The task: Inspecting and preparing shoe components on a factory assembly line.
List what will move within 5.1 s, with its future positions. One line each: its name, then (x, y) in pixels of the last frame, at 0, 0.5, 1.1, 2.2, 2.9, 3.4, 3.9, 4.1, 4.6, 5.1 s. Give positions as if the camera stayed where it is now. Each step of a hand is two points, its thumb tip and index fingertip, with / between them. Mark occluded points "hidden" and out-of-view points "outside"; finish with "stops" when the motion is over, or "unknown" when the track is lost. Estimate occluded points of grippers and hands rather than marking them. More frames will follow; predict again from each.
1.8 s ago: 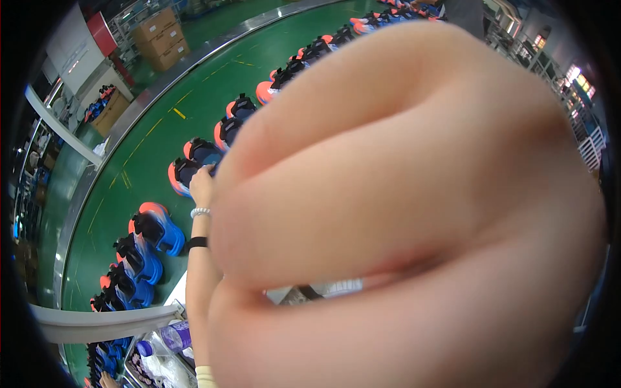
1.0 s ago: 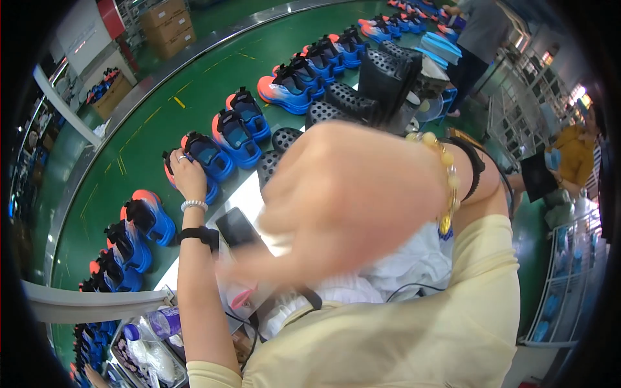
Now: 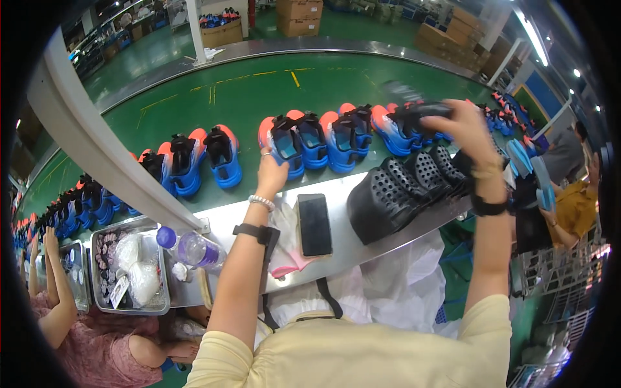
black perforated shoe insert: (415, 110) (280, 130) (272, 132) hidden hidden hidden hidden hidden hidden hidden
black perforated shoe insert: hidden hidden hidden (506, 155) (522, 131) (289, 128) (282, 124) (285, 129) (283, 129) (275, 131)
blue and coral sneaker: (281, 145) (279, 143) (274, 143) (246, 151) stops
blue and coral sneaker: (310, 140) (310, 140) (310, 140) (306, 133) (298, 138) (289, 140) (281, 137) (278, 137) (276, 138) (267, 139)
left hand: (285, 162)/(268, 148) (293, 167)/(284, 153) (290, 166)/(283, 158) (311, 136)/(312, 132) (288, 150)/(288, 138) (295, 157)/(289, 147) (295, 157)/(290, 149) (294, 157)/(288, 149) (288, 158)/(283, 150) (282, 160)/(275, 151)
right hand: (427, 122)/(434, 116) (288, 144)/(294, 139) (281, 145)/(289, 139) (524, 155)/(526, 153) (523, 144)/(524, 144) (293, 130)/(307, 118) (277, 115)/(293, 109) (286, 128)/(302, 127) (282, 143)/(289, 135) (275, 137)/(281, 135)

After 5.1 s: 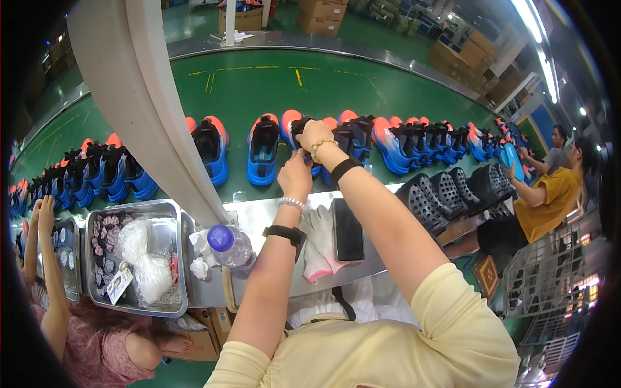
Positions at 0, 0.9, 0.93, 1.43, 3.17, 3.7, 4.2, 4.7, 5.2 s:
black perforated shoe insert: hidden hidden hidden (508, 179) (500, 163) (488, 176) (497, 176) (492, 185) (494, 183)
black perforated shoe insert: hidden hidden hidden (495, 181) (434, 142) (460, 162) (453, 161) (473, 174) (476, 174)
blue and coral sneaker: (297, 138) (314, 143) stops
blue and coral sneaker: (342, 156) (335, 145) (334, 143) (321, 132) (349, 144) stops
left hand: (310, 161)/(303, 151) (325, 160)/(330, 138) (336, 163)/(340, 139) (336, 144)/(340, 143) (456, 148)/(459, 149) (485, 171)/(490, 171) (469, 165)/(473, 170) (482, 175)/(485, 182) (492, 176)/(493, 178)
right hand: (303, 137)/(308, 135) (360, 146)/(356, 133) (387, 145)/(381, 130) (506, 190)/(510, 192) (506, 185)/(504, 177) (497, 196)/(495, 181) (498, 198)/(504, 186) (493, 205)/(501, 190) (499, 200)/(498, 188)

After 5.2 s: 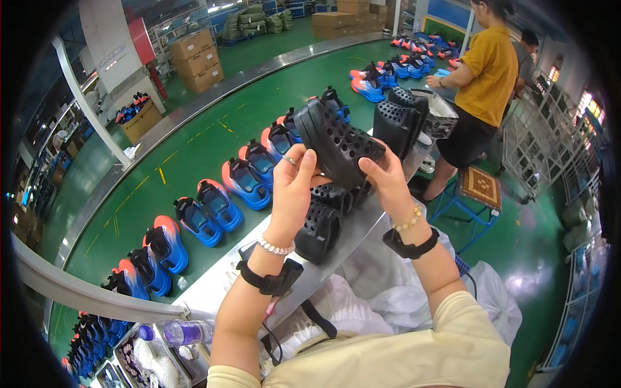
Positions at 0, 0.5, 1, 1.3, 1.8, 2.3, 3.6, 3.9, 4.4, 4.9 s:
black perforated shoe insert: (343, 144) (417, 91) (391, 70) (212, 207) (197, 215) (192, 219) hidden hidden hidden hidden
black perforated shoe insert: (326, 147) (407, 96) (387, 105) hidden hidden hidden hidden hidden hidden hidden
black perforated shoe insert: hidden hidden hidden hidden hidden hidden (420, 99) (414, 95) (211, 191) (188, 217)
blue and coral sneaker: (198, 222) (198, 222) (192, 227) (198, 226) (193, 228) (188, 231) (209, 214) (203, 219) (171, 251) (171, 251)
blue and coral sneaker: (220, 205) (220, 205) (220, 205) (220, 205) (220, 205) (220, 205) (220, 205) (220, 205) (201, 219) (194, 225)
left hand: (311, 152)/(323, 146) (231, 189)/(231, 178) (204, 239)/(197, 232) (216, 232)/(200, 231) (218, 237)/(203, 233) (211, 238)/(206, 234) (207, 197)/(204, 191) (198, 208)/(191, 194) (212, 231)/(206, 228) (209, 236)/(202, 232)
right hand: (361, 159)/(362, 139) (420, 102)/(428, 95) (390, 84)/(406, 72) (222, 207)/(232, 186) (202, 225)/(206, 217) (197, 228)/(208, 221) (430, 94)/(431, 96) (421, 104)/(426, 97) (222, 194)/(229, 177) (194, 223)/(198, 208)

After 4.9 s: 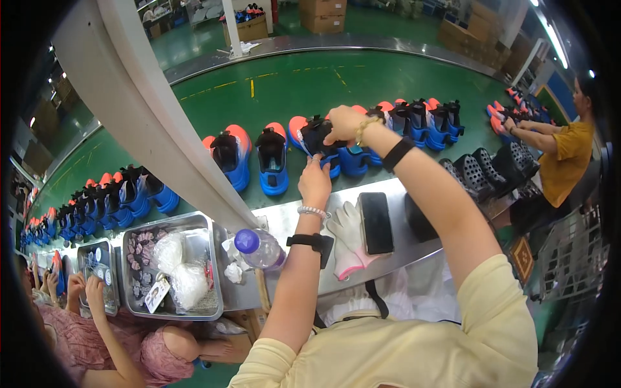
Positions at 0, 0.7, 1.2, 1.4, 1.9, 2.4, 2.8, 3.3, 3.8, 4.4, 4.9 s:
black perforated shoe insert: (318, 135) (308, 136) (301, 134) (299, 131) hidden hidden hidden hidden hidden hidden hidden
black perforated shoe insert: hidden hidden hidden hidden hidden (524, 158) (512, 121) (330, 134) (334, 130) (321, 134) hidden
blue and coral sneaker: (312, 145) (305, 144) (294, 141) (293, 140) (325, 138) (278, 149) stops
blue and coral sneaker: (351, 155) (351, 155) (351, 155) (351, 155) (351, 155) (329, 137) (320, 138) (321, 143) (319, 137) (315, 145) (327, 134)
left hand: (326, 165)/(319, 157) (325, 166)/(316, 159) (316, 173)/(306, 166) (314, 173)/(305, 164) (348, 153)/(346, 127) (355, 147)/(355, 147) (355, 156)/(339, 138) (341, 172)/(323, 158) (335, 163)/(330, 158) (333, 169)/(324, 157) (362, 150)/(363, 146)
right hand: (327, 144)/(338, 133) (306, 142)/(315, 137) (298, 149)/(301, 149) (295, 140)/(298, 144) (398, 116)/(392, 107) (522, 168)/(529, 164) (518, 138)/(521, 132) (331, 145)/(340, 134) (327, 146)/(336, 140) (313, 138)/(318, 133) (496, 105)/(492, 91)

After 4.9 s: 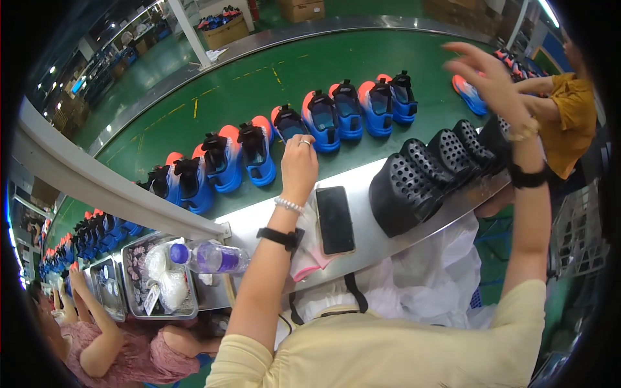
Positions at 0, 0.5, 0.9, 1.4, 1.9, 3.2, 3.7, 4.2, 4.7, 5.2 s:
black perforated shoe insert: hidden (523, 125) (534, 86) (291, 132) (296, 127) hidden hidden hidden hidden hidden
black perforated shoe insert: hidden hidden hidden hidden hidden hidden (512, 131) (419, 101) (314, 125) (310, 125)
blue and coral sneaker: (291, 131) (291, 132) (223, 163) stops
blue and coral sneaker: (321, 121) (321, 121) (290, 137) (288, 143) (285, 138) (256, 149) stops
blue and coral sneaker: (346, 110) (346, 110) (346, 110) hidden hidden (302, 123) (311, 125) (314, 134) (310, 135) (306, 134)
left hand: (311, 146)/(312, 142) (294, 123)/(294, 110) (287, 156)/(285, 143) (304, 163)/(296, 153) (303, 164)/(294, 154) (316, 141)/(319, 116) (337, 135)/(336, 122) (330, 143)/(314, 124) (325, 162)/(309, 146) (320, 157)/(313, 148)
right hand: (455, 68)/(450, 53) (535, 138)/(536, 135) (536, 105)/(539, 100) (290, 138)/(303, 127) (296, 142)/(298, 137) (471, 96)/(473, 85) (514, 141)/(527, 142) (437, 113)/(445, 102) (311, 133)/(324, 125) (307, 134)/(318, 131)

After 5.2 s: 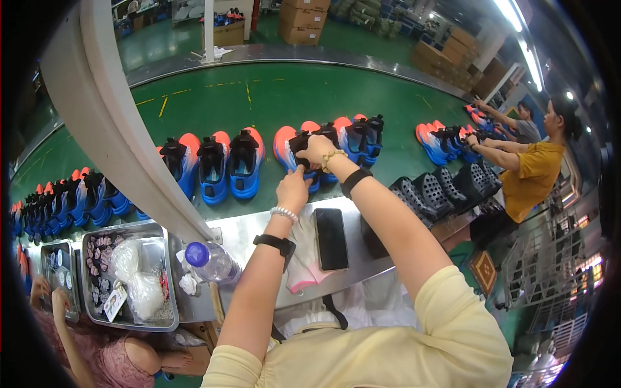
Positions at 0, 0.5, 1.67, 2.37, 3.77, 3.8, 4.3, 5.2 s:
black perforated shoe insert: hidden hidden (498, 175) (498, 175) (302, 144) (301, 142) (289, 142) hidden
blue and coral sneaker: (293, 155) (294, 152) (279, 148) (265, 154) stops
blue and coral sneaker: (323, 136) (323, 136) (323, 136) (310, 151) (299, 154) (298, 153) (290, 153) (294, 142)
left hand: (309, 180)/(302, 171) (312, 181)/(301, 171) (286, 164)/(288, 144) (314, 135)/(315, 123) (311, 172)/(304, 161) (311, 172)/(304, 161) (306, 172)/(299, 164) (297, 159)/(295, 139)
right hand: (299, 156)/(309, 155) (298, 155)/(304, 151) (487, 314)/(498, 309) (509, 185)/(514, 181) (297, 151)/(309, 141) (298, 151)/(310, 142) (296, 151)/(301, 147) (347, 142)/(346, 133)

